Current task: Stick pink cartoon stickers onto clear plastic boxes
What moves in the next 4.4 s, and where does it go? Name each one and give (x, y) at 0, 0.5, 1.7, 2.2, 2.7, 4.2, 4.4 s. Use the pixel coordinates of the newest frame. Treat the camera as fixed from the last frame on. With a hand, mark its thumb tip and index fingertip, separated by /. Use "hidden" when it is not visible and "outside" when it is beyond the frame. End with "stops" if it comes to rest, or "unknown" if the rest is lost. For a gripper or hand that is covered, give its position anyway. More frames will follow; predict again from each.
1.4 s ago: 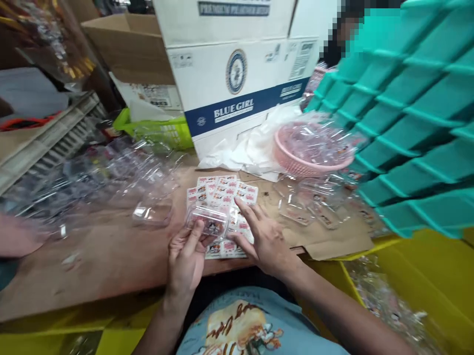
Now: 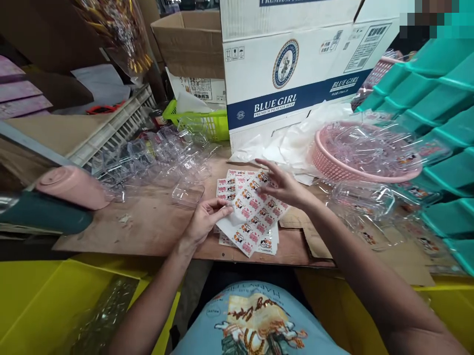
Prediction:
clear plastic box: (187, 195) (187, 195) (180, 202) (233, 213) (235, 212) (239, 210) (240, 210)
partly used cartoon sticker sheet: (252, 213) (247, 202) (205, 158) stops
pink cartoon sticker: hidden (238, 201) (247, 202) (252, 207) (243, 213) stops
left hand: (234, 211)/(230, 206) (234, 208)/(237, 207) (200, 204)/(202, 205) (234, 213)/(235, 202) (241, 219)/(240, 211) stops
right hand: (258, 187)/(254, 163) (237, 204)/(236, 209) (260, 198)/(259, 198) (263, 208)/(260, 205) (251, 214)/(250, 216) (248, 211)/(247, 216) (248, 211)/(247, 216)

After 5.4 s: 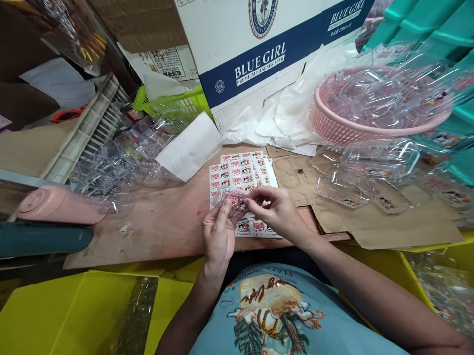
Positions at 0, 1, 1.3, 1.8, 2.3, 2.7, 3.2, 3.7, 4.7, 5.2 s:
left hand: (231, 201)/(233, 198) (221, 195)/(230, 191) (220, 195)/(230, 191) (225, 196)/(234, 194) (225, 195)/(234, 188) (227, 195)/(234, 188) (230, 196)/(236, 193) (233, 194)/(237, 189) (223, 196)/(233, 193) (224, 196)/(232, 192)
right hand: (246, 201)/(247, 206) (247, 230)/(238, 230) (255, 215)/(248, 220) (253, 199)/(253, 205) stops

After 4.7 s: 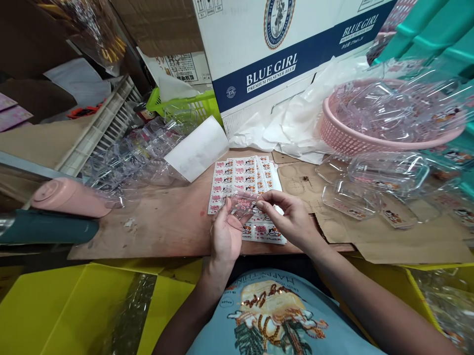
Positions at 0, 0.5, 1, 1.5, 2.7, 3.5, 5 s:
clear plastic box: (243, 207) (243, 206) (243, 207) (243, 207) (241, 210) (251, 201) hidden
partly used cartoon sticker sheet: (197, 149) (197, 149) (197, 149) (197, 149) (197, 149) (197, 149) (257, 162)
left hand: (228, 198)/(238, 196) (229, 198)/(237, 195) (230, 199)/(237, 196) (229, 198)/(237, 196) (229, 198)/(235, 196) (259, 204)/(257, 201) unknown
right hand: (258, 202)/(259, 209) (256, 202)/(256, 207) (257, 203)/(255, 206) (259, 204)/(258, 208) (254, 204)/(254, 206) (265, 211)/(262, 190) (243, 188)/(248, 170)

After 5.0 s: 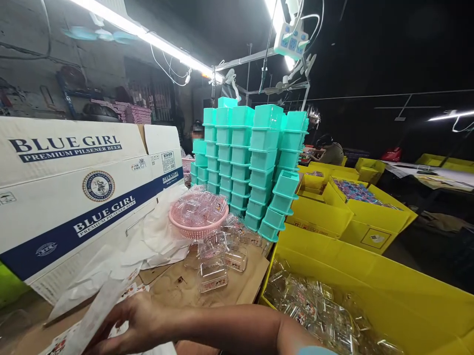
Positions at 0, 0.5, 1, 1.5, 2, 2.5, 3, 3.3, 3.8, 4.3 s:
partly used cartoon sticker sheet: (93, 318) (99, 318) outside outside outside outside outside outside outside outside
pink cartoon sticker: hidden hidden hidden hidden hidden hidden hidden outside (108, 303) outside
right hand: outside/(82, 339) (116, 326)/(116, 303) (131, 343)/(132, 323) (105, 345)/(124, 345) outside outside outside outside (118, 292)/(120, 299) (99, 351)/(81, 351)

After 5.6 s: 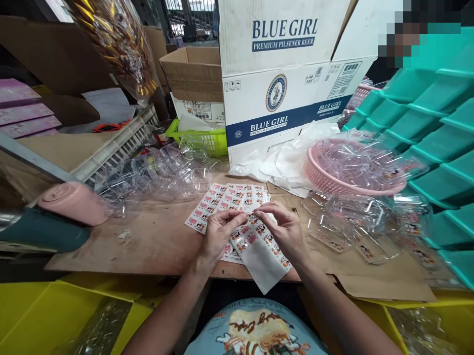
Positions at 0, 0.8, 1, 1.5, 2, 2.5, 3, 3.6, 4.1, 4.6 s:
clear plastic box: hidden (209, 178) (237, 205) (242, 220) (244, 221) stops
pink cartoon sticker: (250, 212) (265, 177) (268, 162) (257, 219) (253, 221) stops
left hand: (249, 216)/(248, 214) (224, 182)/(219, 178) (238, 196)/(245, 202) (248, 223)/(248, 216) (253, 227)/(253, 218) (253, 227)/(253, 217) (240, 214)/(249, 217) (232, 209)/(248, 211) (227, 206)/(245, 210) (233, 209)/(244, 211)
right hand: (257, 214)/(255, 214) (250, 222)/(266, 188) (243, 219)/(267, 177) (282, 251)/(266, 216) (275, 246)/(259, 222) (270, 243)/(259, 222) (264, 242)/(257, 222) (264, 238)/(258, 221) stops

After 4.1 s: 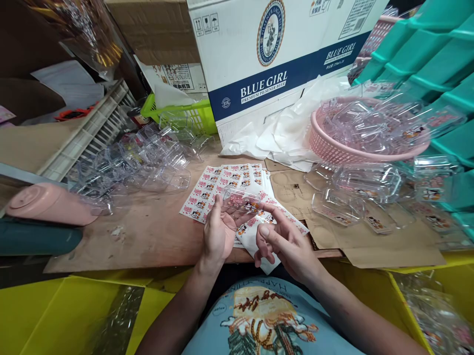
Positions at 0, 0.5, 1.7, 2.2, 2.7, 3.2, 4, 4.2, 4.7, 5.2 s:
clear plastic box: (241, 208) (241, 209) (246, 209) (255, 206) (351, 185) hidden hidden hidden hidden hidden
partly used cartoon sticker sheet: (267, 232) (267, 232) (267, 232) (267, 232) (273, 235) (266, 226) (254, 219) (251, 216) (253, 225) (249, 217)
pink cartoon sticker: (249, 205) (249, 205) (250, 205) (259, 215) hidden hidden hidden hidden hidden hidden
pink cartoon sticker: hidden hidden hidden hidden hidden hidden (242, 206) (252, 192) (241, 196) (256, 202)
left hand: (219, 193)/(240, 195) (226, 195)/(239, 195) (235, 197)/(245, 200) (257, 205)/(261, 205) (271, 213)/(267, 194) (255, 217)/(246, 193) (239, 216)/(242, 204) (236, 213)/(239, 203) (247, 211)/(248, 185) (241, 216)/(237, 188)
right hand: (262, 228)/(255, 206) (264, 226)/(256, 206) (258, 223)/(254, 206) (266, 221)/(274, 185) (328, 185)/(322, 164) (266, 205)/(260, 181) (242, 207)/(240, 208) (254, 191)/(256, 198) (257, 197)/(249, 194) (264, 198)/(262, 200)

